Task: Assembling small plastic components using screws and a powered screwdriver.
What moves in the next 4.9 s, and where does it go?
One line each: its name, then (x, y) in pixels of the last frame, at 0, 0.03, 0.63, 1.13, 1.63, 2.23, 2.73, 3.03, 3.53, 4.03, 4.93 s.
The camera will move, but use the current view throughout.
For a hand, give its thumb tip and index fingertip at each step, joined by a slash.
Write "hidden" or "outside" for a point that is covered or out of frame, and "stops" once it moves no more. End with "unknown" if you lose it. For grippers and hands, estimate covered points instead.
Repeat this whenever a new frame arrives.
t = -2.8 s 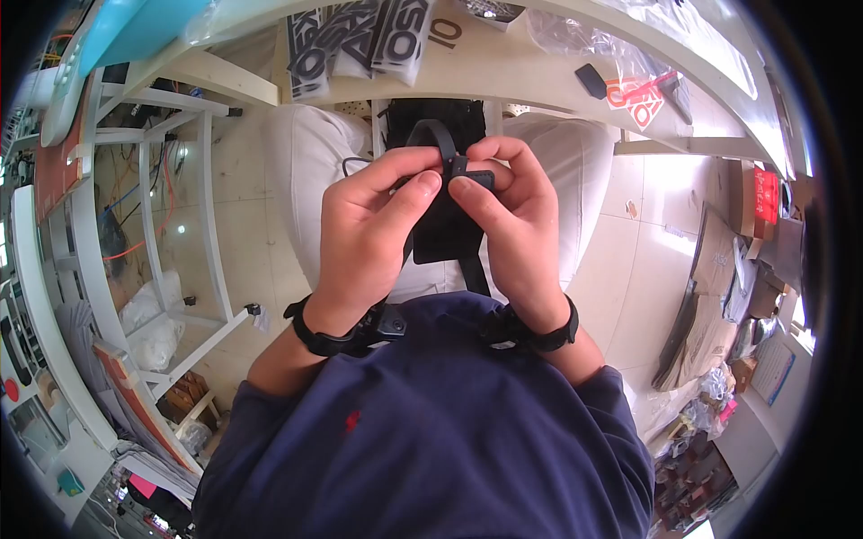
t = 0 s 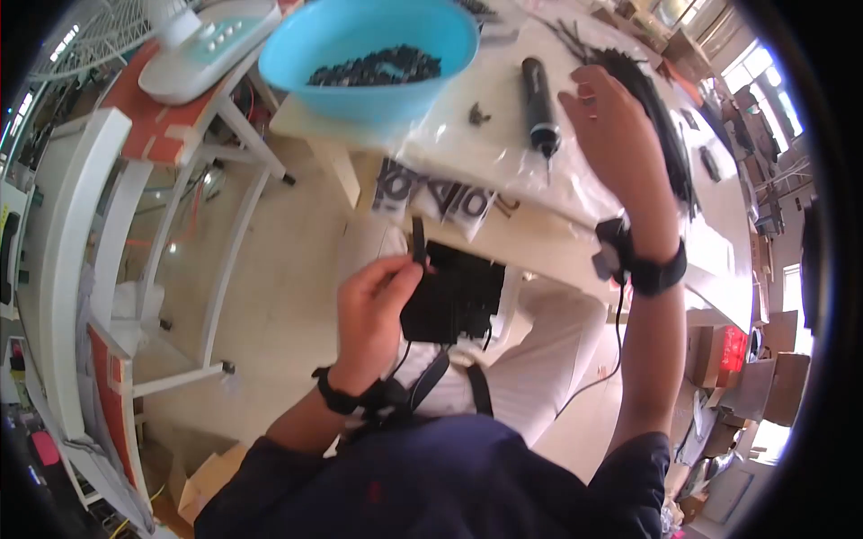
black tag with long strap: (419, 269) (421, 264) (415, 256) (423, 253) (434, 275) (482, 374) (496, 379) (500, 380) (506, 370) (501, 348) (496, 344)
small dark screw: hidden hidden (481, 117) (490, 111) (495, 190) (486, 358) (495, 367) (493, 365) hidden hidden hidden
left hand: (410, 274)/(420, 265) (411, 270)/(421, 261) (407, 261)/(414, 249) (413, 258)/(425, 247) (424, 283)/(437, 265) (459, 352)/(454, 349) (481, 374)/(477, 361) (485, 375)/(485, 361) (492, 365)/(492, 343) (487, 334)/(484, 319) (494, 327)/(490, 308)
right hand: (564, 102)/(568, 83) (567, 103)/(575, 91) (500, 111)/(490, 104) (505, 105)/(504, 101) (522, 158)/(520, 154) (503, 357)/(513, 355) (509, 372)/(524, 366) (510, 366)/(526, 365) (515, 379)/(526, 356) (517, 343)/(520, 330) (508, 334)/(505, 319)

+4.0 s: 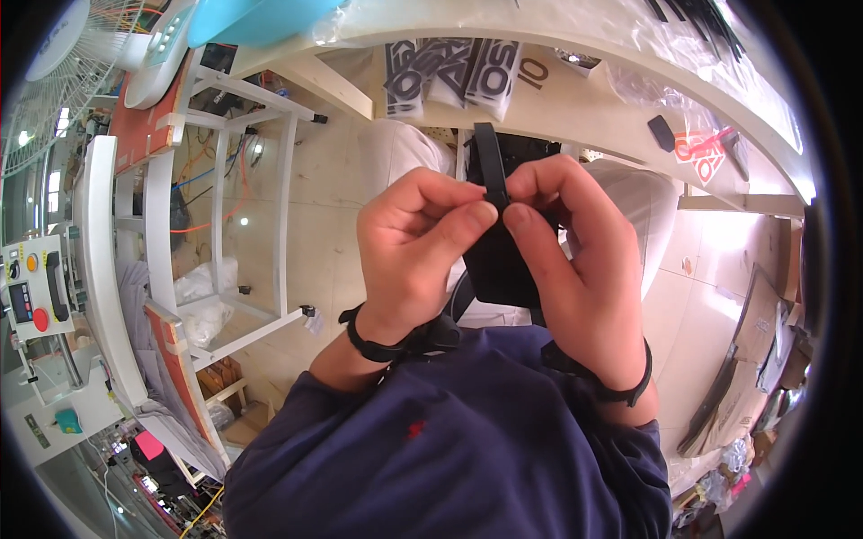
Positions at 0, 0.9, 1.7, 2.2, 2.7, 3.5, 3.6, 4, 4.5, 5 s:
black tag with long strap: (499, 224) (502, 220) (537, 204) (486, 216) (483, 220) (535, 208) (530, 180) (494, 149) (396, 125) (398, 138)
left hand: (476, 206)/(469, 188) (490, 197)/(484, 174) (337, 360)/(362, 356) outside unknown
right hand: (522, 215)/(520, 194) (514, 204)/(511, 187) (541, 187)/(540, 178) (502, 209)/(505, 203) (494, 215)/(499, 208) (538, 185)/(527, 185) (547, 175)/(535, 176) (504, 151)/(504, 145) (438, 40)/(452, 28) outside

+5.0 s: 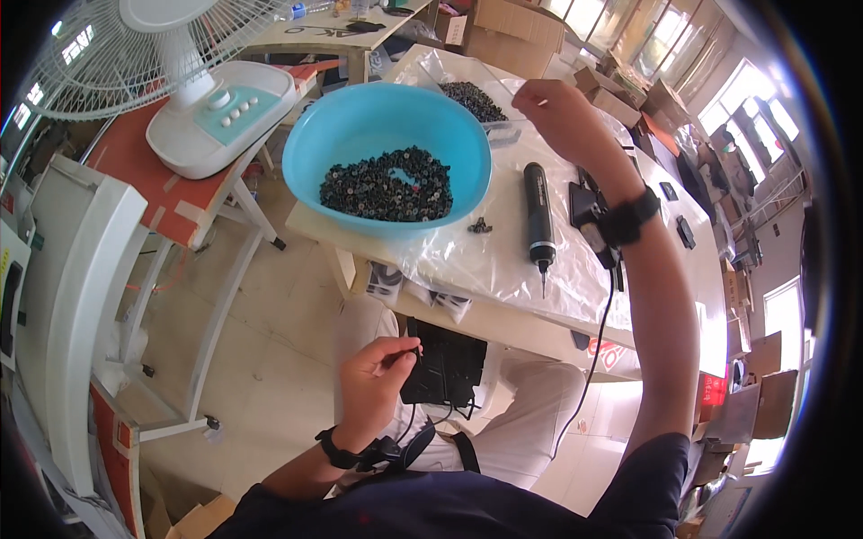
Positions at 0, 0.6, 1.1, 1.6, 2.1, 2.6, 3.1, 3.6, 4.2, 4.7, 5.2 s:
black tag with long strap: (415, 353) (422, 348) (423, 355) (427, 362) (434, 373) (427, 376) (461, 375) (503, 415) (518, 423) (525, 414) (526, 406)
small metal screw stud: hidden hidden hidden hidden hidden hidden (514, 364) (542, 399) (542, 418) (525, 419) (525, 413)
left hand: (411, 356)/(415, 340) (419, 354)/(425, 340) (421, 361)/(427, 348) (422, 368)/(430, 356) (431, 375)/(439, 365) (424, 379)/(432, 368) (453, 379)/(457, 361) (495, 407)/(501, 390) (509, 417)/(520, 405) (507, 418)/(531, 402) (513, 417)/(536, 408)
right hand: (521, 106)/(521, 108) (467, 123)/(469, 115) (471, 110)/(473, 109) (490, 96)/(490, 97) (502, 221)/(497, 212) (510, 209)/(504, 204) (511, 374)/(517, 354) (540, 405)/(546, 387) (537, 421)/(548, 414) (526, 422)/(537, 416) (523, 417)/(533, 415)

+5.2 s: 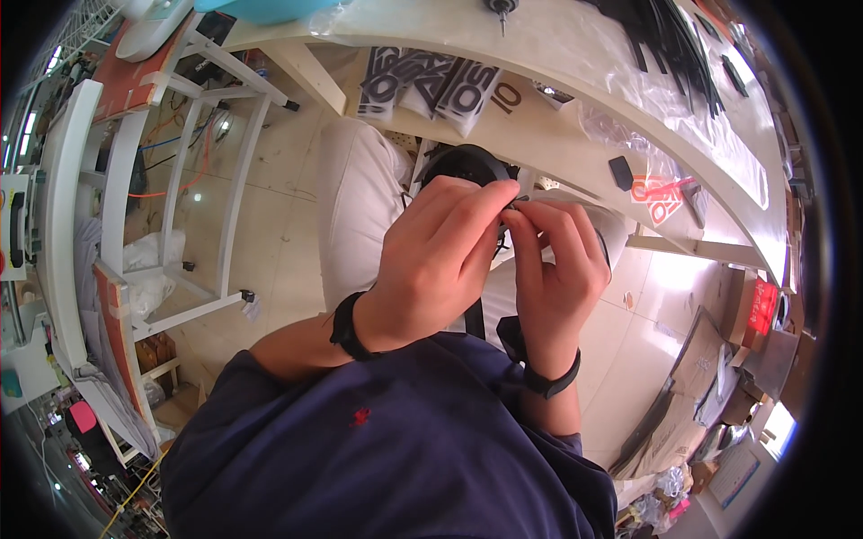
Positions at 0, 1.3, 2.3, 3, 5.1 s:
black tag with long strap: (504, 191) (446, 158) (449, 214) (466, 258) (549, 262)
black electric screwdriver: (502, 5) (502, 5) (641, 143) (666, 242) hidden
small metal screw stud: (510, 208) (443, 156) (434, 179) (463, 224) (553, 234)
left hand: (485, 206)/(509, 182) (433, 173)/(445, 142) (420, 191)/(427, 159) (441, 226)/(442, 207) (535, 232)/(548, 210)
right hand: (508, 216)/(522, 211) outside/(550, 2) (662, 134)/(621, 121) (726, 273)/(692, 217) unknown

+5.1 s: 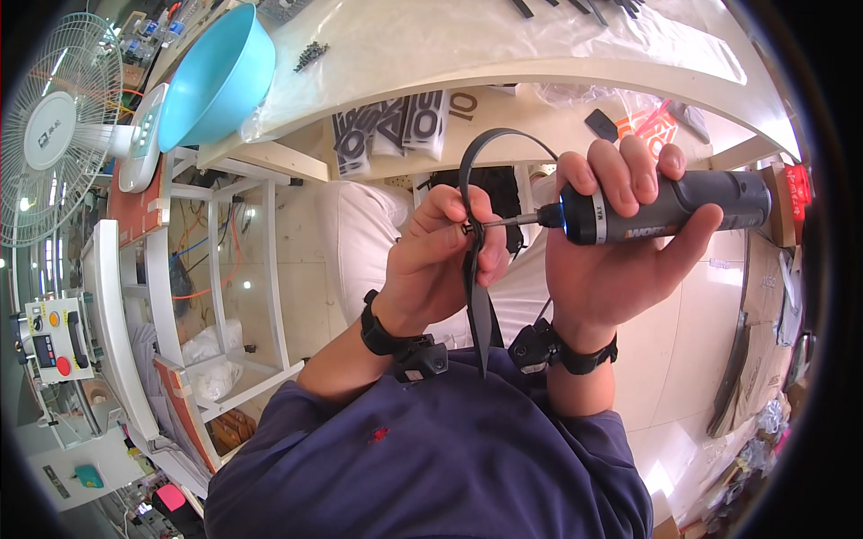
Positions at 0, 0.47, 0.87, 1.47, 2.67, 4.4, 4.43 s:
black tag with long strap: (473, 256) (481, 235) (542, 192) outside (673, 21) hidden hidden
black electric screwdriver: hidden (661, 180) (713, 205) (709, 204) (386, 168) (397, 13) (400, 10)
small metal screw stud: (467, 228) (473, 208) hidden hidden hidden hidden hidden
left hand: (451, 233)/(448, 209) (452, 216)/(453, 193) (530, 162)/(554, 144) outside (401, 163)/(415, 170) (424, 19)/(384, 6) (428, 22)/(392, 6)

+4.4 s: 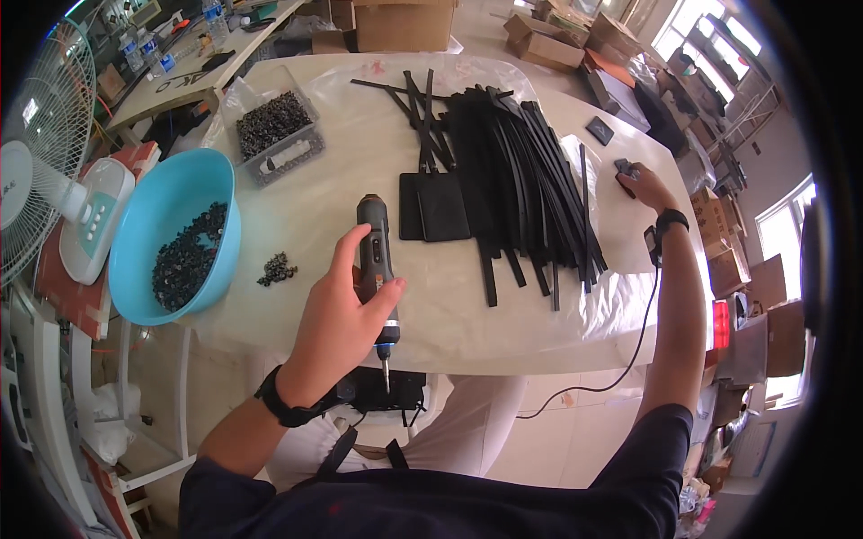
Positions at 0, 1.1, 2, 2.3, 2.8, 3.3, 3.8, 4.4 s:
black electric screwdriver: (378, 267) (372, 277) (380, 276) (387, 275) (395, 269) (400, 253) (384, 246) (384, 246)
flat black tag piece: (627, 174) (592, 138) (623, 184) (624, 208) (511, 110) (568, 76) (519, 287) (590, 231)
black rectangular tag piece: (600, 129) (588, 130) (620, 187) (623, 215) (514, 116) (573, 82) (520, 304) (430, 342)
left hand: (399, 285)/(370, 235) (386, 296)/(374, 248) (389, 293)/(378, 249) (395, 289)/(385, 248) (399, 285)/(388, 247) (402, 275)/(394, 243) (483, 323)/(492, 254) (450, 331)/(466, 307)
right hand: (617, 177)/(632, 168) (580, 125)/(589, 125) (626, 161)/(619, 145) (628, 193)/(627, 177) (510, 86)/(510, 90) (580, 53)/(565, 58) (568, 243)/(536, 231) (605, 217)/(607, 221)

